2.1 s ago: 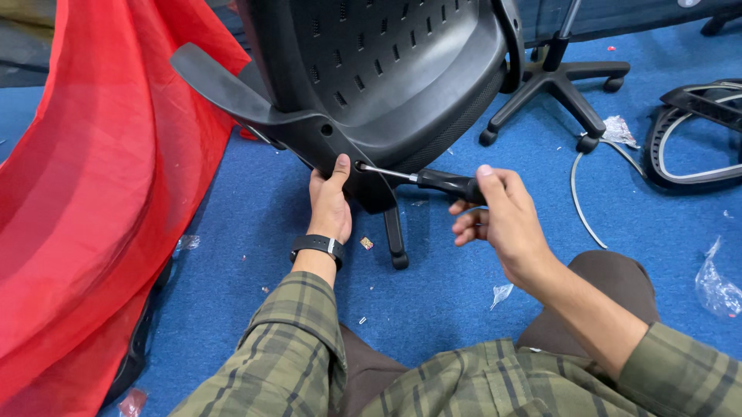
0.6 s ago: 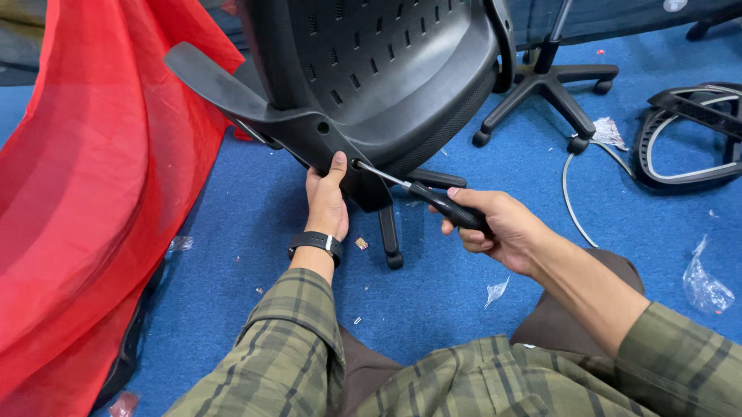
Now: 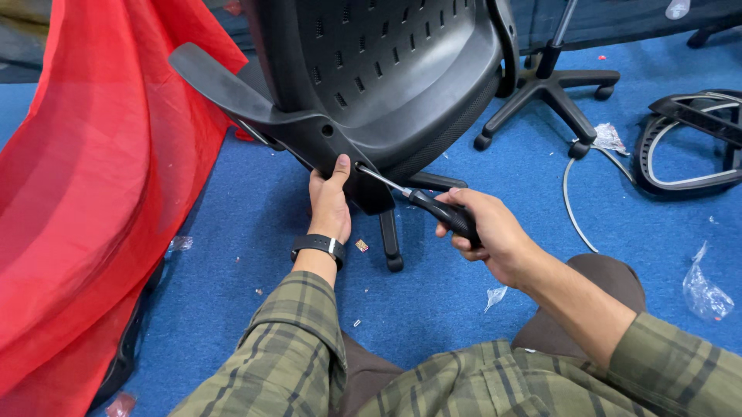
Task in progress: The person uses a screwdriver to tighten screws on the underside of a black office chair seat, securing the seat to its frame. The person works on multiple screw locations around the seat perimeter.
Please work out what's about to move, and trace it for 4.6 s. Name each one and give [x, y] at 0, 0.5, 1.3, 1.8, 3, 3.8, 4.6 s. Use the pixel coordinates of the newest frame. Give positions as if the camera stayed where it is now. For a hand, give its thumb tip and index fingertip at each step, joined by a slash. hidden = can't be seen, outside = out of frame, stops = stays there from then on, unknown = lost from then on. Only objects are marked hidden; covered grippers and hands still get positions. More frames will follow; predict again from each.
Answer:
black-handled screwdriver: [422, 200] [421, 193] [417, 192] [415, 186] [409, 197] [408, 203] [409, 206]
right hand: [455, 192]/[435, 202] [437, 215]/[439, 191] [440, 195]/[436, 214] [429, 187]/[432, 198] [420, 210]/[432, 212] [413, 219]/[428, 219] [412, 221]/[434, 211]

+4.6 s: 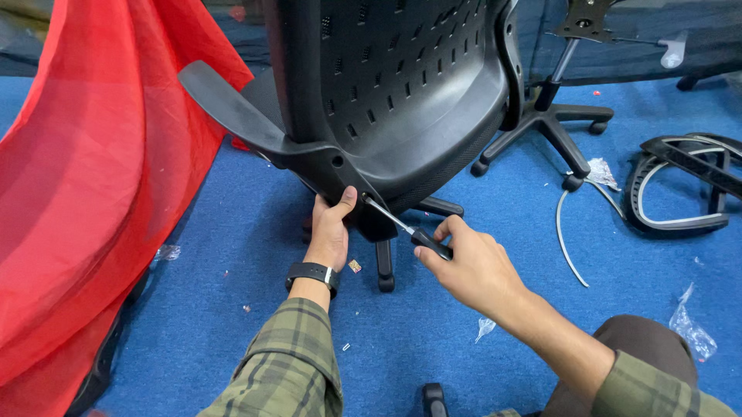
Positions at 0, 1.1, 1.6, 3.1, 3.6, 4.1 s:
black-handled screwdriver: [417, 236] [417, 231] [419, 225] [412, 223] [416, 216] [423, 206]
right hand: [420, 252]/[442, 243] [428, 251]/[436, 244] [435, 240]/[438, 230] [423, 240]/[427, 214] [439, 225]/[445, 211] [444, 204]/[453, 202]

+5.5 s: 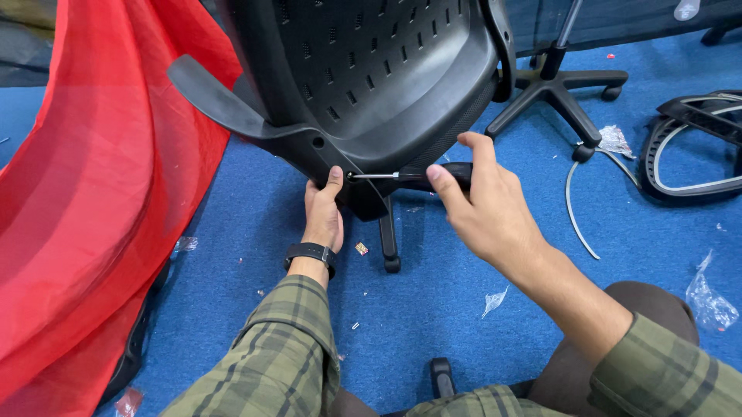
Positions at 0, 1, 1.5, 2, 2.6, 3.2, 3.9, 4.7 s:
black-handled screwdriver: [412, 176] [407, 180] [409, 182] [410, 182] [411, 220] stops
left hand: [336, 167]/[333, 163] [343, 168]/[335, 161] [350, 173]/[338, 164] [351, 181]/[340, 165] [351, 180]/[339, 164] [358, 181]/[344, 173] [353, 175]/[351, 175] [353, 173]/[346, 177]
right hand: [440, 176]/[462, 148] [431, 195]/[432, 169] [434, 179]/[451, 172] [433, 200]/[435, 173] [423, 239]/[431, 252] [424, 234]/[434, 246] [420, 235]/[433, 246] [420, 237]/[432, 252]

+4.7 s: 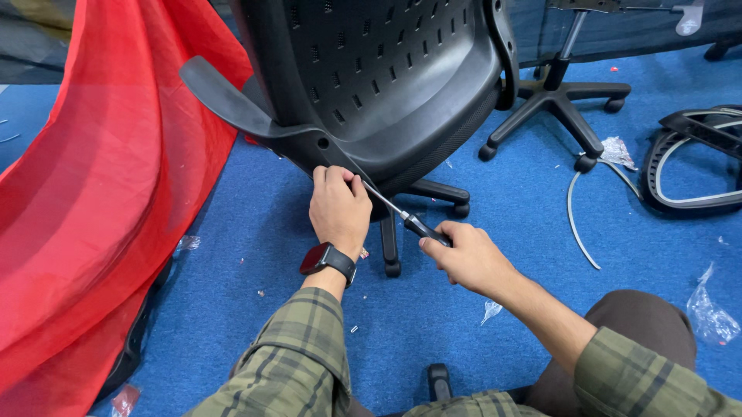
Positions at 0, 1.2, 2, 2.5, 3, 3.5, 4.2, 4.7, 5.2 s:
black-handled screwdriver: [413, 222] [413, 222] [413, 223] [414, 224] [425, 220] [423, 216] [424, 217] [420, 218] [432, 200]
black office chair: [378, 111] [379, 109] [379, 109] [378, 112] [377, 113] [378, 112] [368, 115] [347, 120] [338, 124]
left hand: [358, 177]/[350, 181] [319, 179]/[321, 179] [324, 176]/[323, 173] [336, 166]/[327, 162] [338, 163]/[332, 160] [347, 168]/[340, 163] [322, 187]/[316, 178] [269, 190]/[268, 186] [333, 167]/[328, 173]
right hand: [423, 242]/[434, 256] [422, 242]/[432, 255] [421, 244]/[432, 256] [423, 244]/[434, 254] [433, 234]/[446, 254] [430, 231]/[443, 247] [431, 233]/[444, 249] [428, 235]/[442, 249] [433, 218]/[440, 235]

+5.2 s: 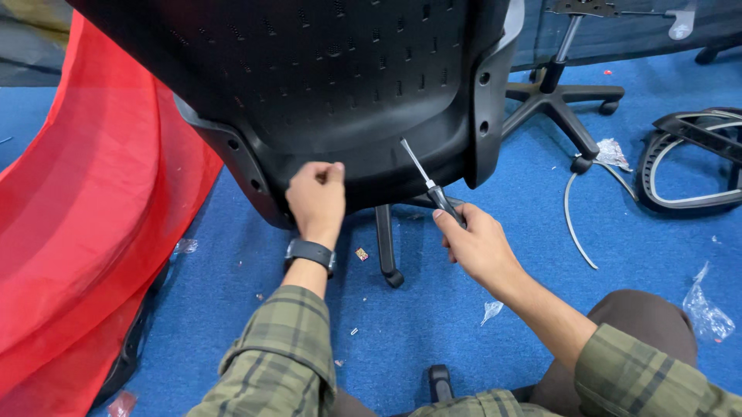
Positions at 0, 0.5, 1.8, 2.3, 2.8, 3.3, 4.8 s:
black-handled screwdriver: [436, 195] [454, 187] [472, 175] [461, 168] [463, 169] [466, 169] [467, 176]
black office chair: [342, 122] [326, 120] [307, 99] [310, 95] [307, 91] [306, 84] outside
left hand: [336, 164]/[331, 170] [362, 171]/[353, 192] [442, 97]/[437, 93] [448, 98]/[440, 90] [497, 80]/[491, 81] [486, 44]/[483, 53] [473, 104]/[476, 62]
right hand: [437, 212]/[444, 229] [453, 204]/[455, 226] [477, 189]/[461, 207] [471, 181]/[449, 197] [477, 170]/[456, 187] [476, 170]/[460, 187] [470, 188]/[454, 200]

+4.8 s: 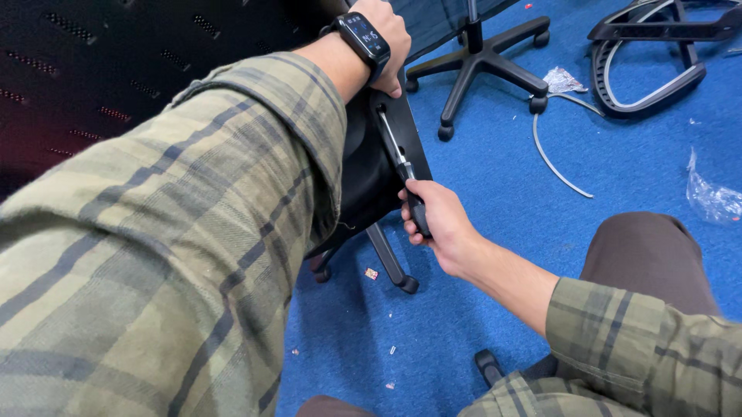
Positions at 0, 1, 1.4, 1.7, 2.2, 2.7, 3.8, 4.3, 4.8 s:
black-handled screwdriver: [406, 171] [403, 165] [402, 157] [415, 158] [420, 160] [406, 153] [408, 157] [413, 164] [410, 170]
black office chair: [197, 52] [211, 108] [205, 112] [207, 107] [203, 110] [204, 114] [215, 109] stops
left hand: [393, 97]/[379, 57] [399, 81]/[396, 58] [398, 79]/[397, 57] [396, 85]/[395, 55] [393, 87]/[390, 57] [393, 88]/[389, 59] [399, 74]/[392, 60] stops
right hand: [413, 182]/[404, 199] [413, 160]/[394, 189] [409, 156]/[399, 191] [417, 164]/[434, 180] [418, 145]/[398, 178] [403, 158]/[408, 185] [405, 161]/[399, 185] [423, 163]/[403, 185] [417, 164]/[403, 187]

